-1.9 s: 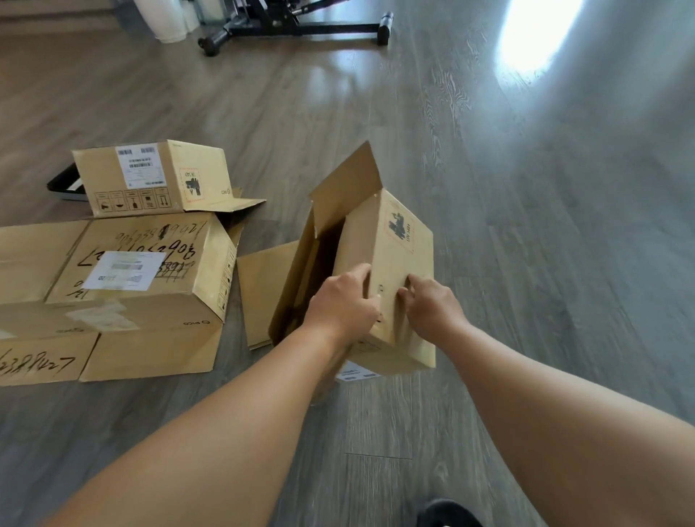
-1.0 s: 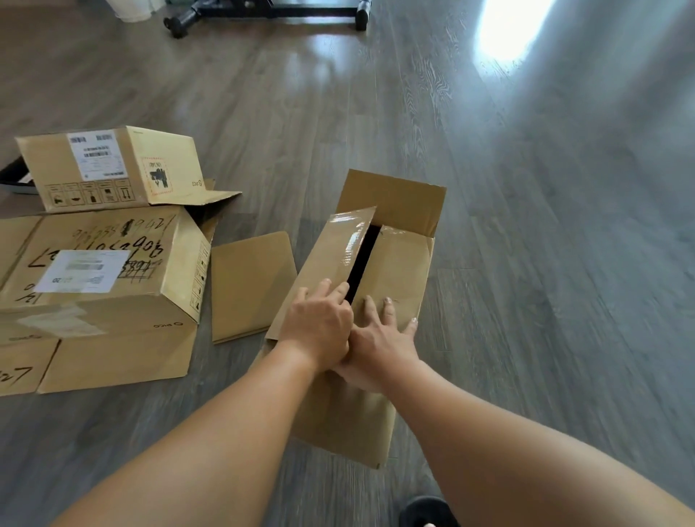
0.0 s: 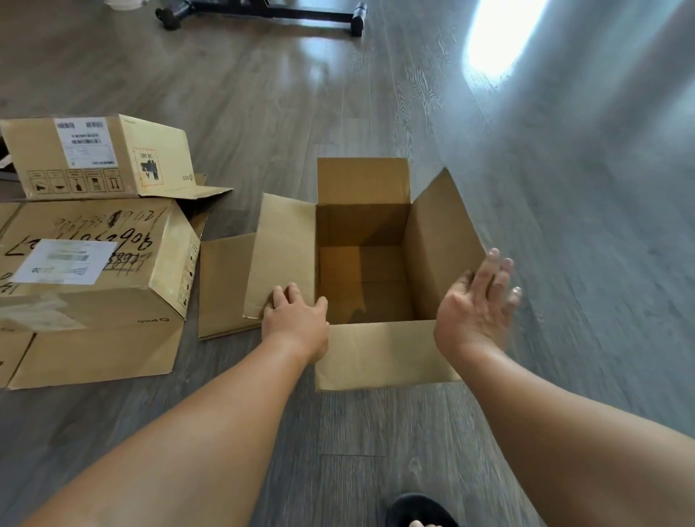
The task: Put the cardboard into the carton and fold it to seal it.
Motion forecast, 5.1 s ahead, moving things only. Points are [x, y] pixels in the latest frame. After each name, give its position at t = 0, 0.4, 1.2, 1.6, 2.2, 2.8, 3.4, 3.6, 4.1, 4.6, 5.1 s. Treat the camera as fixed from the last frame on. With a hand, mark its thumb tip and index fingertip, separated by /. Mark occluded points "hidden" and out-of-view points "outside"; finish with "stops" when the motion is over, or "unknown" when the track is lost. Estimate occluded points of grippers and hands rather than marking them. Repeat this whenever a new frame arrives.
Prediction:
brown PICO carton: [367, 272] [369, 273] [401, 251] [402, 258] stops
flat cardboard sheets: [228, 285] [228, 285] [228, 285] [241, 275] [248, 278] [234, 261] [241, 197] [229, 162] [345, 165] [402, 220] [287, 276]
left hand: [322, 320]/[320, 294] [334, 323]/[317, 300] [333, 291]/[323, 287] [229, 302]/[222, 307] [226, 325]/[217, 324] [205, 308]/[198, 305] [198, 246]/[191, 237] [186, 221]/[173, 205] [316, 218]/[302, 215] [380, 290]/[361, 283] [372, 276]/[360, 276]
right hand: [473, 312]/[473, 274] [432, 320]/[432, 313] [336, 266]/[333, 261] [276, 289]/[274, 285] [279, 315]/[289, 297] [263, 289]/[263, 292] [269, 235]/[282, 238] [260, 202]/[274, 212] [371, 213]/[391, 219] [431, 280]/[447, 273] [433, 277]/[447, 278]

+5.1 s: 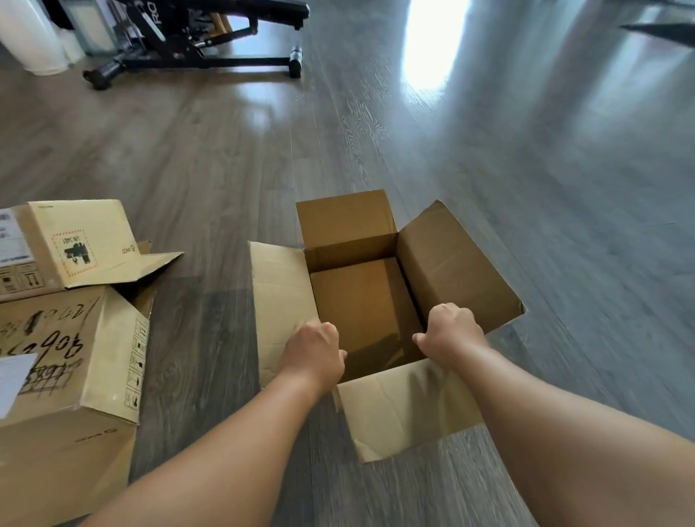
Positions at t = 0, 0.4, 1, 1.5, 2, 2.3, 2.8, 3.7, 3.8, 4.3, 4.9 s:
brown PICO carton: [375, 315] [362, 312] [330, 330] [321, 337] [295, 359] [292, 358] [288, 339] [288, 342] [285, 345] [289, 343] [295, 335]
left hand: [348, 343]/[334, 345] [301, 350]/[310, 341] [240, 360]/[230, 339] [220, 365]/[206, 346] [184, 366]/[117, 359] [166, 355]/[123, 332] [221, 317]/[223, 326] [187, 429]/[198, 377] [190, 418]/[197, 382] [209, 380]/[210, 369] [227, 360]/[227, 330]
right hand: [414, 330]/[429, 328] [381, 362]/[408, 372] [251, 392]/[253, 387] [239, 374]/[254, 354] [358, 323]/[363, 293] [388, 324]/[411, 297] [320, 309]/[333, 286] [383, 388]/[354, 345] [365, 398]/[352, 349] [344, 343]/[351, 341] [331, 303]/[343, 281]

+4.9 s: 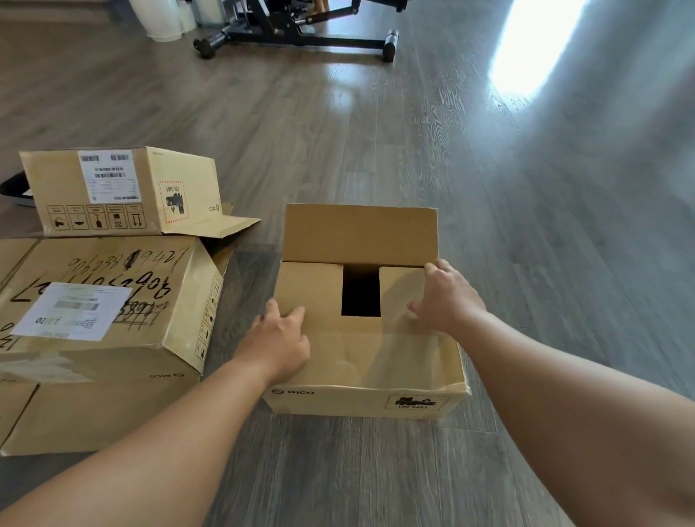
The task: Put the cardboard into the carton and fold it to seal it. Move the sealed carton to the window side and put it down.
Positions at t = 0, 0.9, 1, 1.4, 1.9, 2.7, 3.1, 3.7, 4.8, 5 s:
brown PICO carton: [364, 324] [364, 321] [364, 326] [359, 337] [351, 331] outside hidden hidden hidden hidden
left hand: [299, 334]/[301, 304] [304, 332]/[289, 314] [303, 330]/[283, 326] [303, 328]/[272, 299] [297, 322]/[277, 295] unknown
right hand: [410, 298]/[426, 277] [431, 248]/[455, 204] [431, 268]/[446, 228] [427, 325]/[441, 289] [410, 311]/[416, 308] outside unknown

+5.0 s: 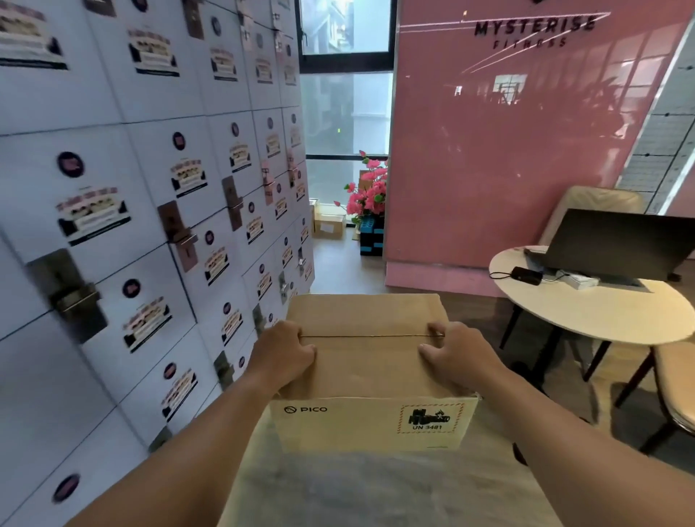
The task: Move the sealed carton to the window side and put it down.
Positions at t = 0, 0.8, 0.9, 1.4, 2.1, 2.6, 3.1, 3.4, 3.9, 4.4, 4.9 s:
brown PICO carton: [369, 367] [343, 209] [341, 198] [350, 179] [341, 161] [337, 160] [329, 161] [328, 170] [331, 193] [330, 201] [331, 189]
left hand: [314, 339]/[308, 343] [319, 208]/[317, 209] [320, 200]/[317, 200] [332, 179]/[329, 180] [326, 163]/[326, 163] [324, 160]/[323, 161] [318, 162]/[317, 164] [317, 171]/[318, 171] [320, 194]/[321, 194] [323, 201]/[321, 202] [332, 170]/[331, 174]
right hand: [416, 340]/[421, 323] [363, 205]/[367, 203] [361, 197]/[366, 196] [364, 177]/[367, 178] [352, 162]/[354, 162] [346, 160]/[347, 160] [338, 162]/[339, 163] [337, 171]/[339, 172] [339, 195]/[342, 195] [336, 204]/[340, 204] [339, 173]/[343, 177]

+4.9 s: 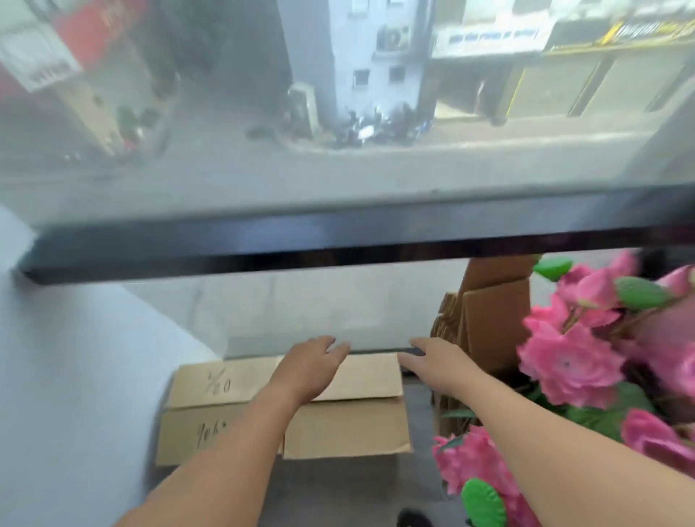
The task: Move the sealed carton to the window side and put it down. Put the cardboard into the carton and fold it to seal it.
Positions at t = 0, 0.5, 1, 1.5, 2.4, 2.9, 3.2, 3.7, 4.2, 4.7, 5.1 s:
left hand: [345, 343]/[340, 348] [564, 328]/[517, 335] unknown
right hand: [398, 352]/[410, 339] [630, 396]/[638, 375] unknown

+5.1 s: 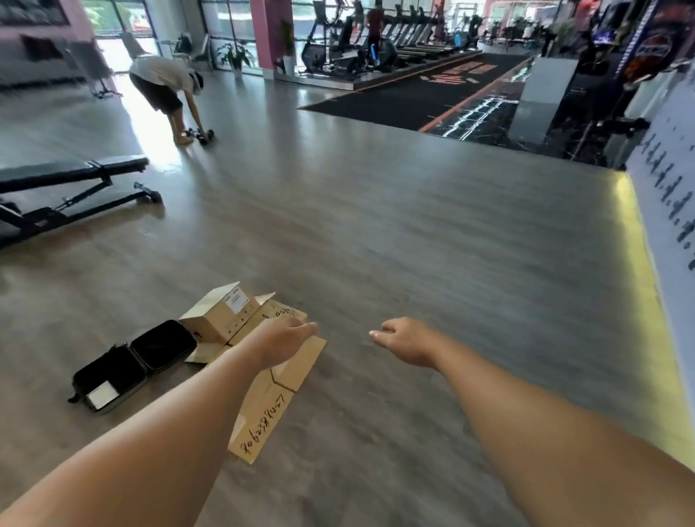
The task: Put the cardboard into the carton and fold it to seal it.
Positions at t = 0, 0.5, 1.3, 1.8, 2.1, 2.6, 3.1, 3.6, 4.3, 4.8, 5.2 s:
brown carton with white shipping label: [219, 313] [219, 313] [219, 313] [219, 313] [219, 313] [219, 313] [219, 312] [207, 288] [202, 280] stops
left hand: [317, 317]/[307, 335] [289, 232]/[286, 246] [259, 194]/[257, 208] [229, 212]/[237, 223] [230, 229]/[241, 237] [239, 271]/[243, 288] [236, 281]/[229, 298] [224, 265]/[213, 270] [214, 261]/[209, 264] [222, 264]/[222, 269] [228, 277]/[225, 282]
right hand: [367, 324]/[381, 324] [318, 226]/[326, 228] [278, 185]/[276, 190] [238, 194]/[233, 199] [230, 217]/[223, 224] [231, 268]/[228, 273] [220, 284]/[219, 290] [217, 260]/[220, 266] [213, 253]/[211, 258] [213, 249]/[217, 253] [220, 259]/[218, 260]

